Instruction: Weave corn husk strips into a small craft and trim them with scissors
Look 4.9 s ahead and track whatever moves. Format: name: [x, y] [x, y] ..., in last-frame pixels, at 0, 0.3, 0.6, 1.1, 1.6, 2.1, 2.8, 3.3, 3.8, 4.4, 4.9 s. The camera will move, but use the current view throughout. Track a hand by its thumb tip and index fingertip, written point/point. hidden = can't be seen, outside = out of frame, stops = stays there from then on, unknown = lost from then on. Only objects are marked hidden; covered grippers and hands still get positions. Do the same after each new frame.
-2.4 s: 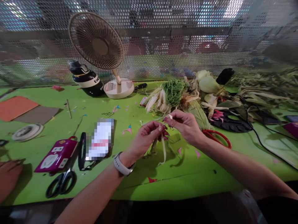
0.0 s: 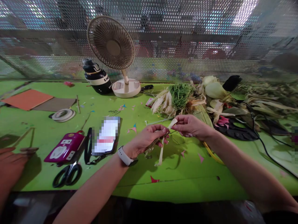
left hand: [170, 131]/[168, 134] [172, 134]/[170, 137] [172, 136]/[170, 136] [171, 132]/[168, 132] [166, 127]/[164, 124] [164, 124]/[164, 124] [166, 126]/[164, 124] [166, 125]/[163, 124] [167, 127]/[163, 128] [173, 134]/[168, 135] [172, 131]/[169, 129]
right hand: [172, 129]/[173, 128] [169, 130]/[174, 130] [168, 130]/[174, 131] [169, 125]/[173, 126] [166, 129]/[167, 129] [167, 129]/[168, 130] [166, 129]/[168, 129] [166, 128]/[168, 129] [166, 132]/[168, 132] [168, 126]/[171, 127] [172, 120]/[174, 123]

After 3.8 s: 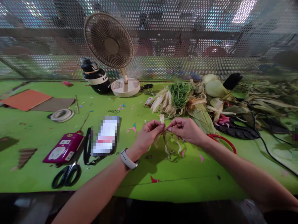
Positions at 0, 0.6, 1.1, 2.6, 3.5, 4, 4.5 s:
woven corn husk strip craft: [164, 132] [167, 134] [169, 130] [167, 130] [171, 140] [174, 139] [167, 124]
left hand: [167, 126]/[163, 127] [173, 133]/[168, 134] [172, 131]/[169, 129] [169, 129]/[167, 129] [176, 138]/[175, 141] [175, 138]/[176, 141] [167, 124]/[165, 122]
right hand: [166, 131]/[168, 131] [168, 125]/[171, 127] [171, 119]/[174, 122] [173, 117]/[172, 119] [179, 132]/[178, 132] [174, 130]/[175, 132] [168, 125]/[171, 128]

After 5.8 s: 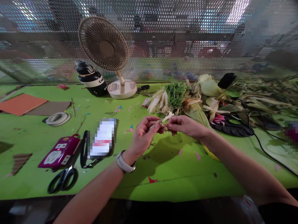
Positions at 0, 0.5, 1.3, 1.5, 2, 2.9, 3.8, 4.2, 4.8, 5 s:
woven corn husk strip craft: [164, 124] [161, 125] [160, 123] [161, 124] [161, 126] [161, 126] [161, 124] [160, 126] [160, 139] [161, 140]
left hand: [161, 125]/[159, 120] [159, 123]/[159, 120] [159, 123]/[158, 121] [160, 123]/[159, 121] [160, 124]/[159, 120] [160, 124]/[159, 119] [160, 124]/[158, 118] [160, 124]/[157, 119] [160, 135]/[157, 132] [164, 140]/[159, 137]
right hand: [165, 127]/[168, 130] [163, 128]/[166, 130] [164, 127]/[161, 124] [165, 126]/[161, 126] [165, 130]/[165, 131] [159, 125]/[167, 124] [164, 123]/[163, 125] [161, 127]/[161, 128] [162, 132]/[161, 133] [161, 131]/[160, 132]

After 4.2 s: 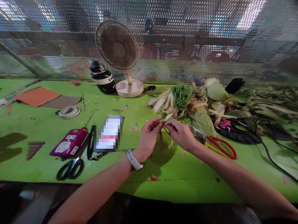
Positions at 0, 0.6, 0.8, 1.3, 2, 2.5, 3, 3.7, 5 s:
woven corn husk strip craft: [165, 126] [163, 139] [164, 140] [163, 141] [163, 141] [165, 140] [163, 143] [163, 143] [164, 146]
left hand: [165, 124]/[162, 119] [164, 135]/[161, 132] [167, 140]/[163, 136] [162, 138]/[162, 137] [162, 138]/[162, 137] [162, 139]/[163, 140] [164, 139]/[163, 135] [163, 142]/[165, 140] [164, 142]/[166, 141]
right hand: [166, 126]/[165, 128] [166, 132]/[164, 133] [165, 131]/[163, 132] [165, 135]/[164, 136] [165, 134]/[166, 137] [165, 132]/[165, 135] [168, 136]/[169, 138] [163, 136]/[167, 139] [169, 144]/[167, 145]

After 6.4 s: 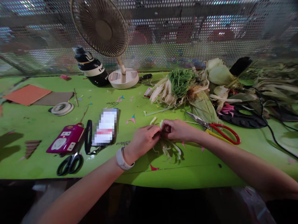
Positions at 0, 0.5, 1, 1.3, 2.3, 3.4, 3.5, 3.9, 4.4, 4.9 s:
right hand: [166, 137]/[163, 132] [167, 134]/[162, 130] [165, 130]/[159, 130] [164, 129]/[161, 130] [165, 130]/[161, 130] [167, 129]/[162, 125] [165, 130]/[159, 126] [168, 129]/[165, 128] [167, 128]/[165, 127] [165, 128]/[156, 126]

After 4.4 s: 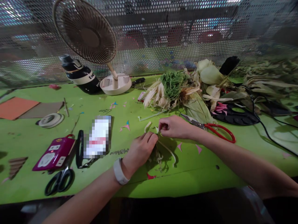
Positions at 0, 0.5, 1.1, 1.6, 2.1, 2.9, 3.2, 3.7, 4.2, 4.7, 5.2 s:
woven corn husk strip craft: [158, 139] [158, 139] [158, 139] [157, 140] [158, 139] [150, 145] [148, 137] [153, 138] [155, 130] [156, 137] [156, 130]
left hand: [153, 139]/[156, 142] [153, 138]/[155, 142] [154, 138]/[156, 141] [154, 138]/[156, 139] [153, 137]/[152, 138] [151, 129]/[145, 134] [143, 125]/[141, 129] [147, 126]/[144, 133] [158, 134]/[159, 127] [161, 139]/[159, 142] unknown
right hand: [163, 132]/[160, 132] [160, 133]/[151, 131] [161, 133]/[160, 133] [165, 134]/[165, 135] [167, 135]/[167, 136] [155, 130]/[160, 130] [158, 127]/[162, 126] [156, 126]/[161, 125] [159, 120]/[163, 119] [151, 132]/[158, 133] [156, 125]/[162, 127]

